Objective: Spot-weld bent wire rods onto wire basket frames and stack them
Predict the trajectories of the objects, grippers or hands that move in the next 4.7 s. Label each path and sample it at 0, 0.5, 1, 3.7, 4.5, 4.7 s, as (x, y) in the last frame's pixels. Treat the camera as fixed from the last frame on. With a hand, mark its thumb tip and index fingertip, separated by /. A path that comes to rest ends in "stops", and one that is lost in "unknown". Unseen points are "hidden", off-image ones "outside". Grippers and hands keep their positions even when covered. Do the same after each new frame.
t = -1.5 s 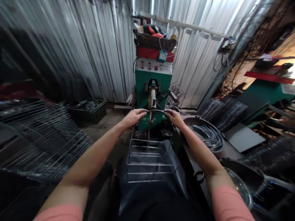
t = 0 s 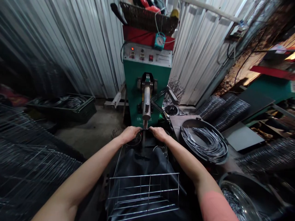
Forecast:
wire basket frame with arched rods: (145, 181) (144, 181) (144, 184) hidden (119, 186) (130, 172)
small wire hook piece: hidden hidden hidden hidden (214, 180) (165, 152)

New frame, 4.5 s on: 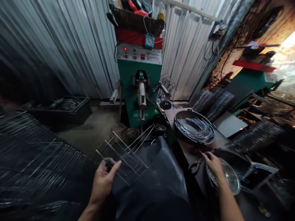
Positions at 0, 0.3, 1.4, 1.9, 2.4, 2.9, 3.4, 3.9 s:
wire basket frame with arched rods: (125, 157) (133, 148) (131, 140) (132, 139) (133, 135) (132, 134) (131, 134) (130, 135)
small wire hook piece: (201, 153) (160, 133) (145, 122) (144, 122) (143, 119) (146, 118) hidden hidden
left hand: (120, 160)/(113, 162) (130, 152)/(124, 154) (127, 143)/(123, 147) (129, 142)/(125, 146) (130, 137)/(126, 141) (130, 134)/(125, 139) (129, 134)/(124, 137) (126, 137)/(121, 141)
right hand: (201, 154)/(201, 155) (161, 133)/(161, 136) (145, 121)/(145, 126) (145, 120)/(145, 125) (144, 118)/(145, 122) (147, 117)/(148, 122) (153, 128)/(154, 132) (158, 140)/(160, 145)

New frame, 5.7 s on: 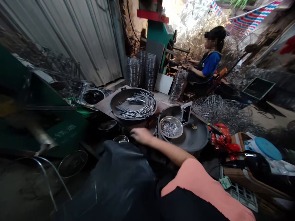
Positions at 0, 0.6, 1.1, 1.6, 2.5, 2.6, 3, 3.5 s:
wire basket frame with arched rods: hidden hidden (23, 212) (41, 209) (28, 200) (29, 202) (30, 199) (22, 200)
small wire hook piece: hidden hidden (115, 131) (53, 155) (34, 154) (36, 154) (35, 152) (36, 151)
right hand: (132, 141)/(130, 139) (173, 130)/(172, 130) (116, 129)/(118, 133) (52, 154)/(64, 157) (37, 152)/(52, 153) (37, 152)/(52, 153) (38, 149)/(51, 151) (37, 152)/(52, 153)

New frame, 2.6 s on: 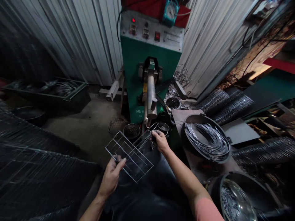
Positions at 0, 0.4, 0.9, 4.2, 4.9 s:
left hand: (125, 159)/(121, 161) (127, 157)/(122, 159) (127, 154)/(122, 156) outside unknown

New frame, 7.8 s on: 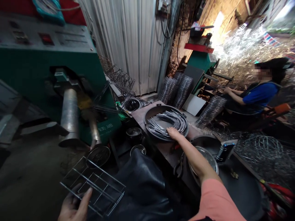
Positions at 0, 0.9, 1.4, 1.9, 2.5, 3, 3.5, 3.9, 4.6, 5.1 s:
rectangular wire basket frame: (93, 187) (90, 188) (70, 181) (81, 173) (81, 168) (79, 167) (78, 169) (79, 170) (81, 168) (80, 171)
bent wire rod: hidden (161, 108) (104, 147) (107, 146) (106, 142) (105, 140) (105, 140) (105, 139) stops
left hand: (91, 188)/(85, 188) (84, 189)/(78, 185) (59, 182)/(54, 170) (73, 170)/(71, 161) (73, 164)/(71, 155) (72, 161)/(71, 153) (72, 161)/(73, 153) (71, 162)/(72, 154) (73, 162)/(72, 153) (75, 163)/(74, 157)
right hand: (169, 131)/(166, 131) (167, 110)/(164, 109) (114, 142)/(112, 142) (111, 142)/(110, 143) (110, 138)/(110, 140) (110, 137)/(110, 138) stops

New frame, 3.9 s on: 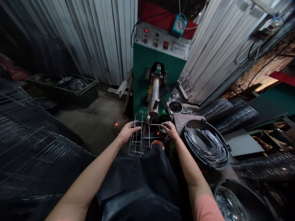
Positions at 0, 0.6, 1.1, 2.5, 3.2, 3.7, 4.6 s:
rectangular wire basket frame: (140, 135) (141, 134) (141, 136) (145, 139) (143, 138) (143, 136) (142, 129)
bent wire rod: (157, 125) (161, 126) (162, 125) (165, 127) (162, 126) (159, 125) (157, 122)
bent wire rod: hidden hidden hidden (195, 131) (213, 125) (157, 133) (156, 128)
left hand: (141, 127)/(139, 122) (142, 128)/(139, 122) (143, 129)/(140, 125) (147, 133)/(143, 129) (144, 131)/(141, 125) (143, 130)/(140, 123) (142, 126)/(138, 119)

